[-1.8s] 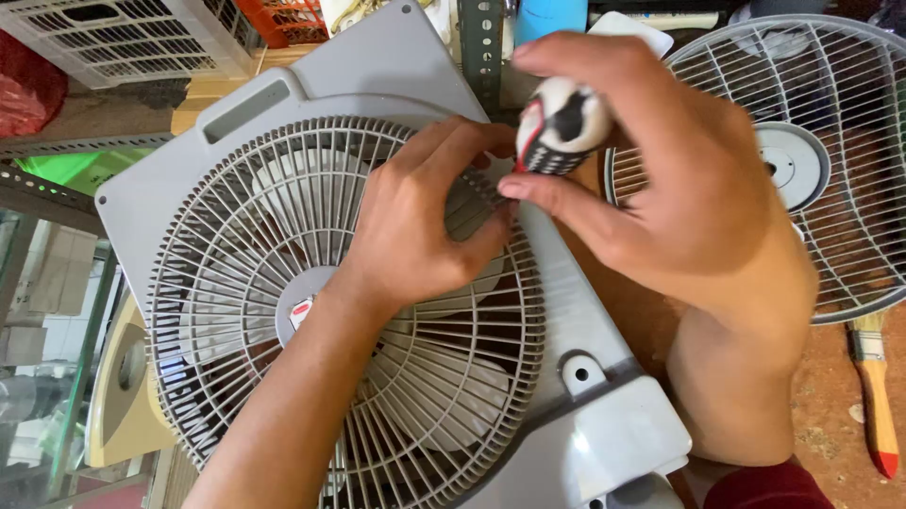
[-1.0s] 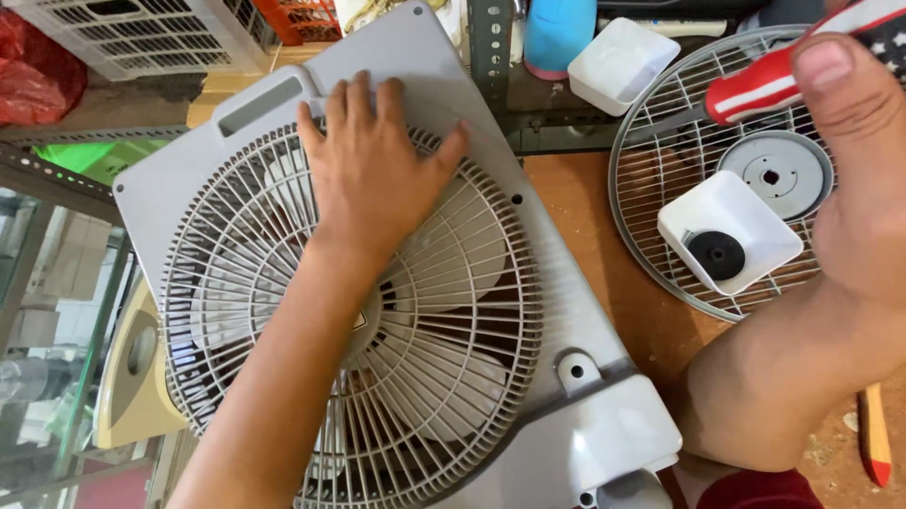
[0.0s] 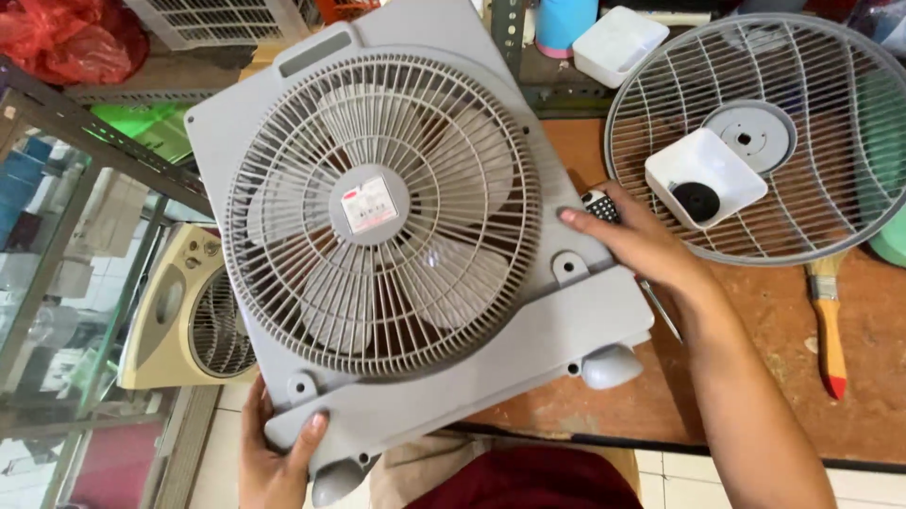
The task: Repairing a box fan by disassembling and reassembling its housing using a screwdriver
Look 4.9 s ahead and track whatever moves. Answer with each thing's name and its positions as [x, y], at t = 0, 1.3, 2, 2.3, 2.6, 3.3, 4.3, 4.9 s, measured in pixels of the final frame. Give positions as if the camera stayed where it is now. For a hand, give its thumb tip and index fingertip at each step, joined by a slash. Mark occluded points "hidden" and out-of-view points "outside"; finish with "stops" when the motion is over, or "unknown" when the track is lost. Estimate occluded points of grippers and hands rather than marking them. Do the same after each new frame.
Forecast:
grey box fan: [385, 223] [381, 253] [376, 245] [379, 249] [405, 218] [389, 204] [384, 230] [382, 217]
stars-and-stripes screwdriver: [623, 247] [572, 425] [613, 383] [612, 227] [619, 230] [657, 266] [655, 272] hidden
left hand: [317, 419]/[264, 375] [224, 336]/[213, 296] [136, 382]/[158, 371] [151, 443]/[178, 405] [144, 364]/[148, 368] [157, 272]/[161, 274] [514, 148]/[525, 100] [508, 153]/[518, 102]
right hand: [567, 213]/[607, 180] [529, 376]/[549, 333] [564, 324]/[578, 299] [579, 144]/[574, 163] [602, 161]/[600, 180] [625, 189]/[677, 174] [674, 217]/[661, 225] unknown

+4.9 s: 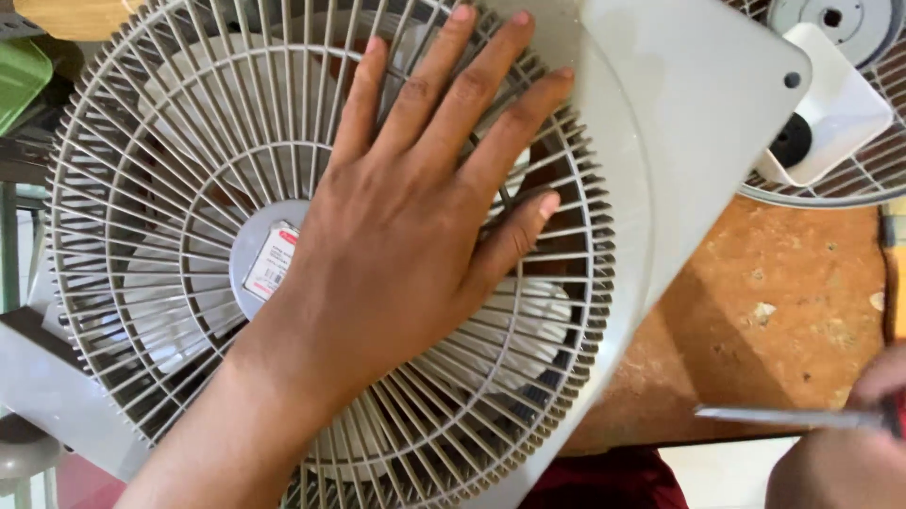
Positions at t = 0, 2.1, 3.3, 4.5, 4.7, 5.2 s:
stars-and-stripes screwdriver: hidden [611, 508] outside outside outside outside
left hand: [558, 189]/[563, 73] [546, 243]/[560, 116] [539, 232]/[531, 123] outside/[719, 489] outside outside/[727, 503]

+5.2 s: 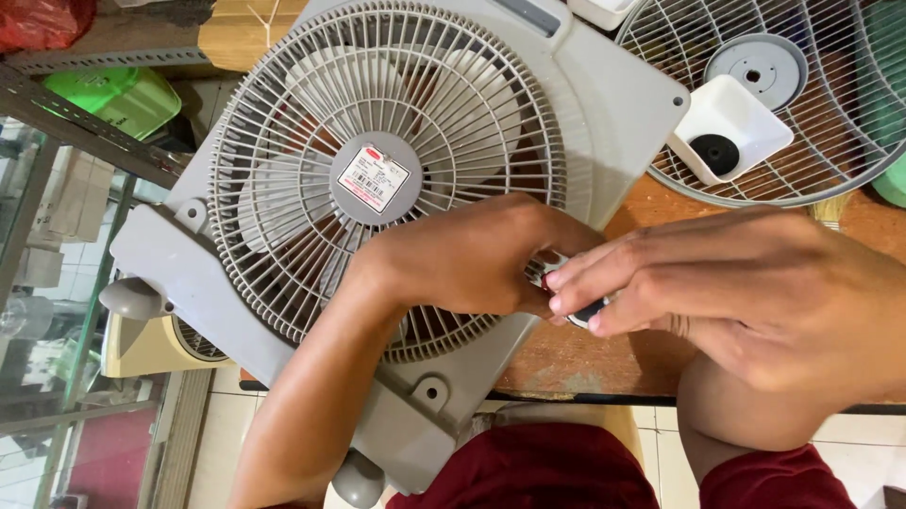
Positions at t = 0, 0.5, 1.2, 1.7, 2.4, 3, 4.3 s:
stars-and-stripes screwdriver: [578, 300] [582, 282] [584, 284] [579, 278] [577, 238] [555, 288] [584, 292]
left hand: [563, 319]/[612, 279] [569, 326]/[587, 271] [566, 314]/[564, 285] [570, 312]/[533, 272] [588, 274]/[601, 240] [561, 325]/[543, 299] [558, 302]/[579, 287]
right hand: [633, 295]/[606, 335] [601, 304]/[567, 256] [625, 299]/[552, 258] [610, 315]/[562, 257] [564, 279]/[519, 241] [605, 305]/[515, 265] [601, 316]/[545, 290]

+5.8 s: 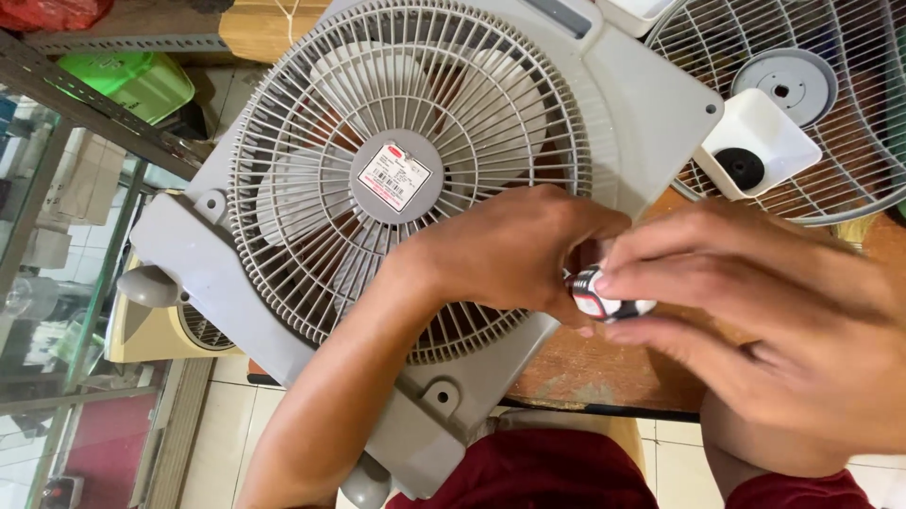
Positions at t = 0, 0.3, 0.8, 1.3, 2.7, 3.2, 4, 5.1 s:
stars-and-stripes screwdriver: [604, 294] [591, 296] [612, 315] [599, 300] [597, 298] [632, 299] [602, 297] [611, 295]
left hand: [583, 338]/[603, 277] [578, 327]/[602, 297] [580, 331]/[616, 309] [577, 323]/[606, 301] [567, 338]/[616, 259] [551, 320]/[596, 271] [572, 329]/[588, 318] [600, 329]/[598, 272]
right hand: [604, 341]/[599, 285] [676, 326]/[613, 323] [663, 334]/[599, 313] [649, 326]/[594, 309] [554, 352]/[568, 254] [617, 345]/[632, 266] [641, 349]/[572, 330] [580, 326]/[580, 275]

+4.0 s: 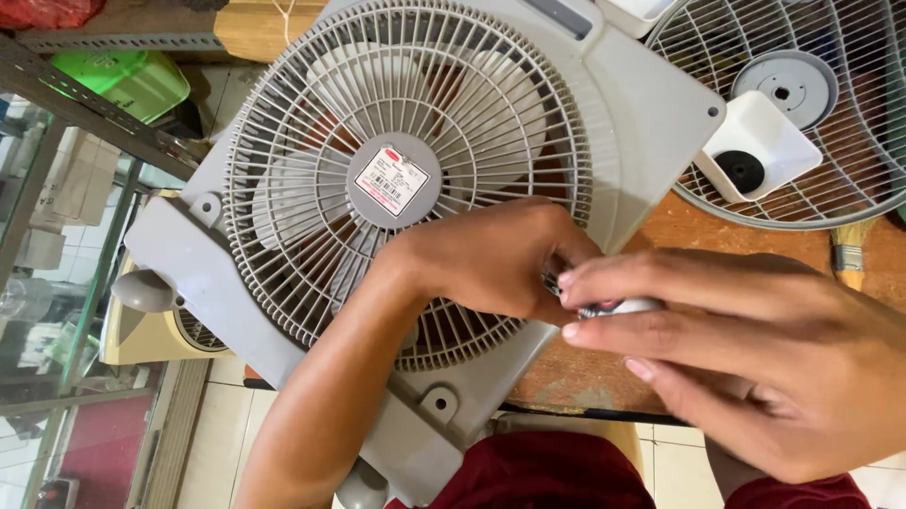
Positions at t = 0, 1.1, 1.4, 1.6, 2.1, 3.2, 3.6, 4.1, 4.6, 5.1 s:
stars-and-stripes screwdriver: [606, 304] [616, 302] [604, 311] [596, 297] [597, 310] [607, 306] [614, 299] [593, 304] [602, 339] [588, 320]
left hand: [574, 334]/[591, 323] [602, 334]/[600, 276] [572, 327]/[582, 307] [586, 335]/[610, 269] [574, 339]/[595, 287] [573, 329]/[585, 296] [586, 338]/[604, 286] [549, 316]/[606, 290] [550, 333]/[590, 317] [560, 335]/[576, 308]
right hand: [646, 356]/[576, 337] [583, 332]/[584, 281] [624, 359]/[576, 319] [586, 328]/[573, 278] [584, 357]/[577, 287] [632, 347]/[593, 305] [612, 335]/[587, 270] [624, 337]/[548, 306] [623, 386]/[577, 335] [598, 387]/[559, 291]

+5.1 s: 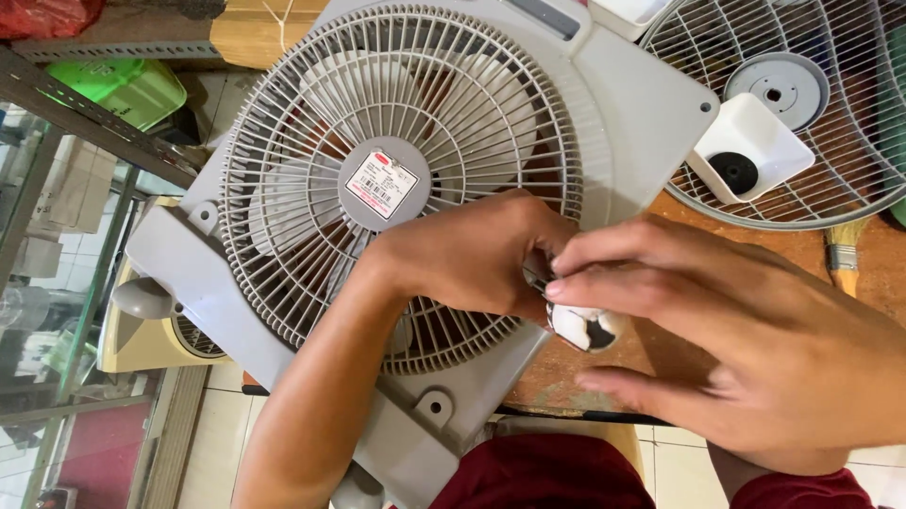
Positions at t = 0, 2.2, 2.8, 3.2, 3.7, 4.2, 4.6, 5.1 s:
stars-and-stripes screwdriver: [580, 321] hidden outside [859, 10] [835, 25] [832, 11] outside [847, 4]
left hand: [555, 337]/[571, 310] [726, 148]/[754, 148] [568, 76]/[589, 61] [658, 142]/[699, 85] [654, 153]/[695, 113] [753, 109]/[758, 55] [728, 113]/[730, 73] [760, 99]/[749, 48]

